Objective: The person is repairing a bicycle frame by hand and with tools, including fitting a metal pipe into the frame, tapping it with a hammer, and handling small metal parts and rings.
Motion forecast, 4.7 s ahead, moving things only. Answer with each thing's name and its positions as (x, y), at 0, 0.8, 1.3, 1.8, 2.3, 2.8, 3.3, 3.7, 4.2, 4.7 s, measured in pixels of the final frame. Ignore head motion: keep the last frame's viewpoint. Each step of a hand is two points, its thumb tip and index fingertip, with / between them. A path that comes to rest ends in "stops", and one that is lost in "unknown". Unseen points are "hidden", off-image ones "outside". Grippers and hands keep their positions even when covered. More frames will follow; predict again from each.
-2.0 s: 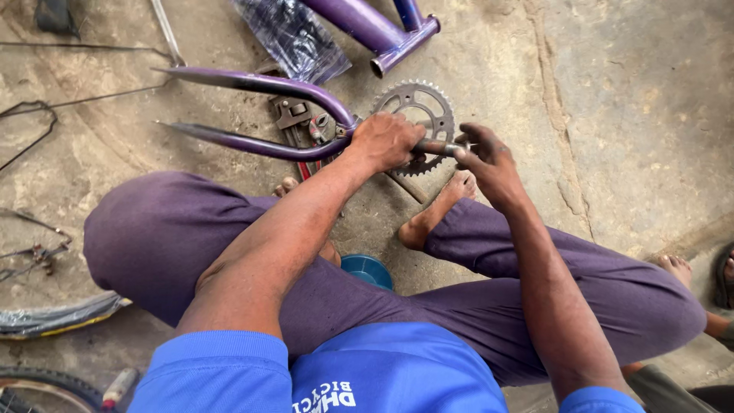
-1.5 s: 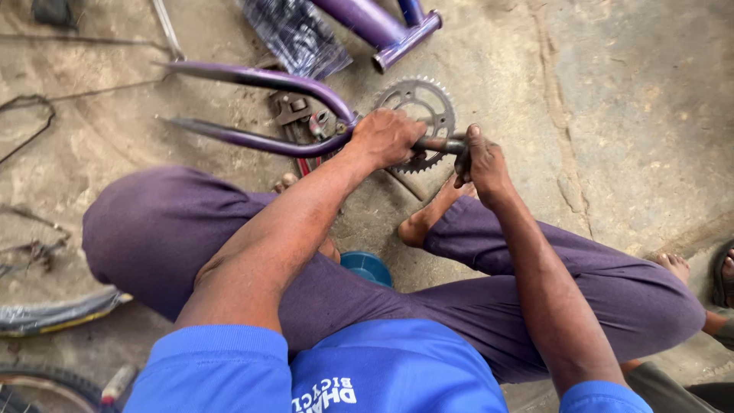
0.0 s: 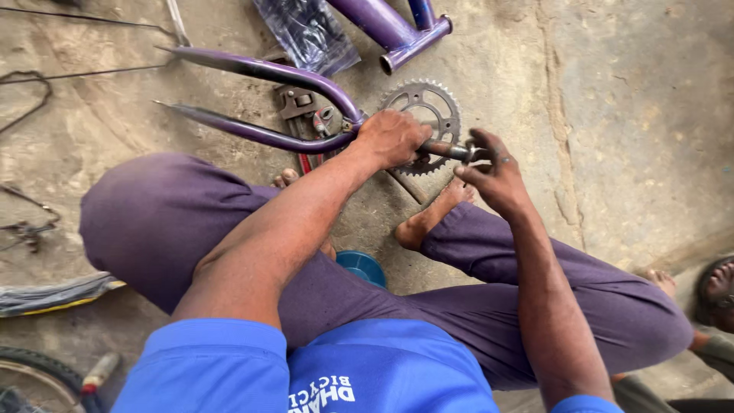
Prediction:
threaded metal headset ring: (471, 154) (470, 149) (465, 151) (464, 151) (465, 151) (461, 145) stops
right hand: (469, 155)/(471, 132) (481, 133)/(465, 144) (495, 134)/(471, 129) (492, 130)/(462, 127) (456, 168)/(465, 137) (451, 162)/(459, 133) (448, 163)/(457, 132) (451, 163)/(459, 131) (457, 148)/(457, 133) (446, 157)/(456, 127)

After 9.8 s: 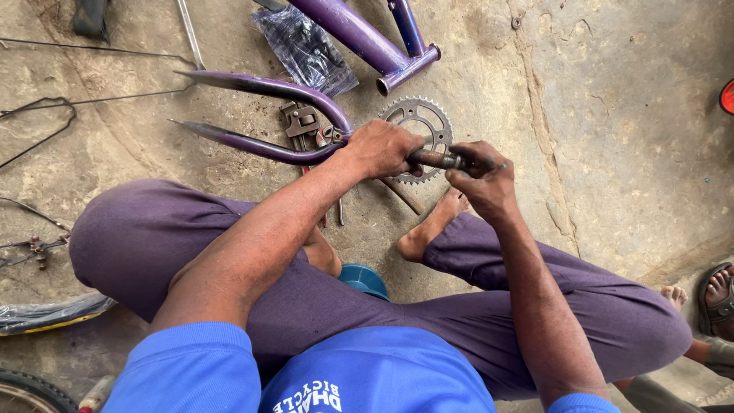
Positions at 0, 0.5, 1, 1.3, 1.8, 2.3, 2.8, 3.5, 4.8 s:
threaded metal headset ring: (458, 162) (460, 161) (452, 163) (451, 166) (452, 163) (447, 177) (447, 165) stops
left hand: (421, 174)/(413, 152) (421, 176)/(411, 153) (417, 173)/(407, 152) (415, 176)/(406, 155) (413, 176)/(405, 156) (409, 184)/(400, 164) (410, 174)/(403, 156) (410, 176)/(402, 157) (405, 170)/(398, 156)
right hand: (452, 171)/(453, 151) (450, 178)/(461, 151) (441, 179)/(449, 149) (444, 179)/(451, 156) (440, 174)/(446, 153) (448, 161)/(442, 162) (449, 160)/(442, 171) (440, 176)/(443, 156) (435, 177)/(444, 149)

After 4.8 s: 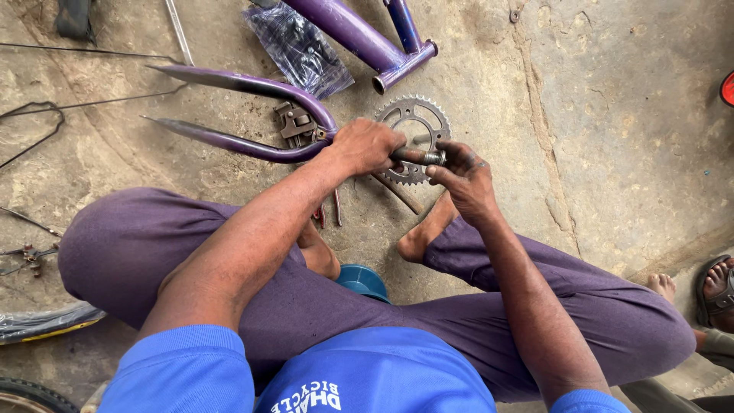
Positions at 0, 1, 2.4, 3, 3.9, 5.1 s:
purple bicycle fork: (329, 137) (328, 130) (327, 130) (327, 131) (330, 127) (296, 174)
threaded metal headset ring: (442, 158) (444, 151) (444, 156) (442, 155) (440, 153) (406, 236)
left hand: (398, 165)/(391, 151) (398, 154)/(392, 143) (393, 149)/(394, 144) (392, 152)/(393, 144) (389, 150)/(392, 143) (344, 160)/(345, 165)
right hand: (428, 171)/(437, 142) (437, 151)/(431, 140) (437, 171)/(448, 140) (434, 162)/(441, 141) (436, 154)/(441, 152) (400, 244)/(409, 210)

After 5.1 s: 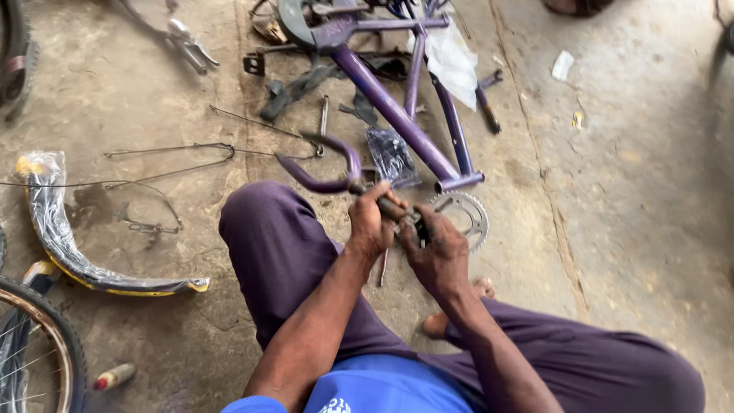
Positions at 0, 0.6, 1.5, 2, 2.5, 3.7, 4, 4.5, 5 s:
purple bicycle fork: (353, 182) (359, 132) (322, 119) (331, 116) (332, 114) (339, 116) (345, 116) (352, 124) (362, 117)
threaded metal headset ring: (412, 220) (425, 225) (420, 226) (421, 228) (425, 227) (413, 229) (408, 235) (405, 243) (403, 234)
left hand: (386, 182)/(385, 188) (410, 142)/(409, 149) (361, 125)/(371, 139) (365, 122)/(378, 138) (364, 122)/(377, 138) (377, 127)/(380, 143) (383, 131)/(384, 143) (390, 137)/(388, 145) (400, 136)/(396, 145)
right hand: (407, 224)/(418, 202) (418, 231)/(424, 212) (405, 237)/(429, 209) (431, 230)/(412, 218) (441, 224)/(421, 223) (390, 244)/(409, 220) (422, 229)/(398, 229) (386, 262)/(400, 241) (382, 253)/(390, 241)

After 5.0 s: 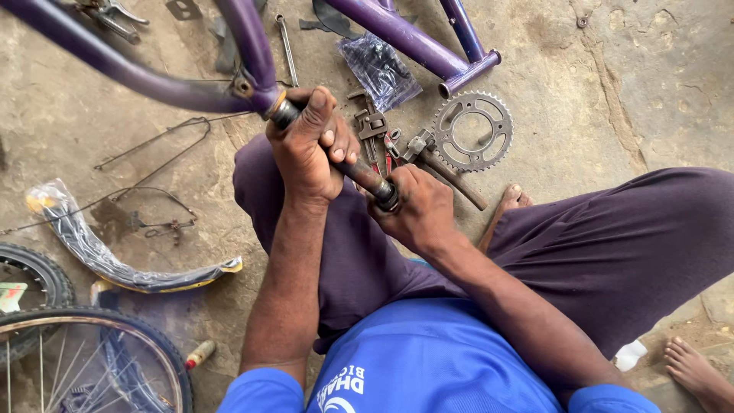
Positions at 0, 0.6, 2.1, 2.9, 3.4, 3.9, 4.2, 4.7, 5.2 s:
purple bicycle fork: (262, 96) (225, 104) (213, 120) (237, 91) (249, 93) (238, 93) (237, 94) (246, 93) (248, 88)
threaded metal headset ring: (389, 196) (387, 188) (313, 77) (391, 197) (387, 199) (391, 196) (385, 199) (386, 197) (382, 191)
left hand: (317, 99)/(322, 109) (277, 102)/(298, 107) (191, 93)/(228, 89) (271, 91)/(298, 94) (291, 103)/(313, 109) (282, 98)/(304, 104) (286, 98)/(303, 108) (300, 105)/(312, 104) (302, 94)/(314, 97)
right hand: (372, 226)/(379, 208) (370, 238)/(370, 228) (379, 221)/(383, 211) (368, 217)/(403, 174) (393, 187)/(389, 198) (382, 222)/(401, 182) (396, 178)/(382, 187) (377, 211)/(390, 186) (386, 194)/(374, 187)

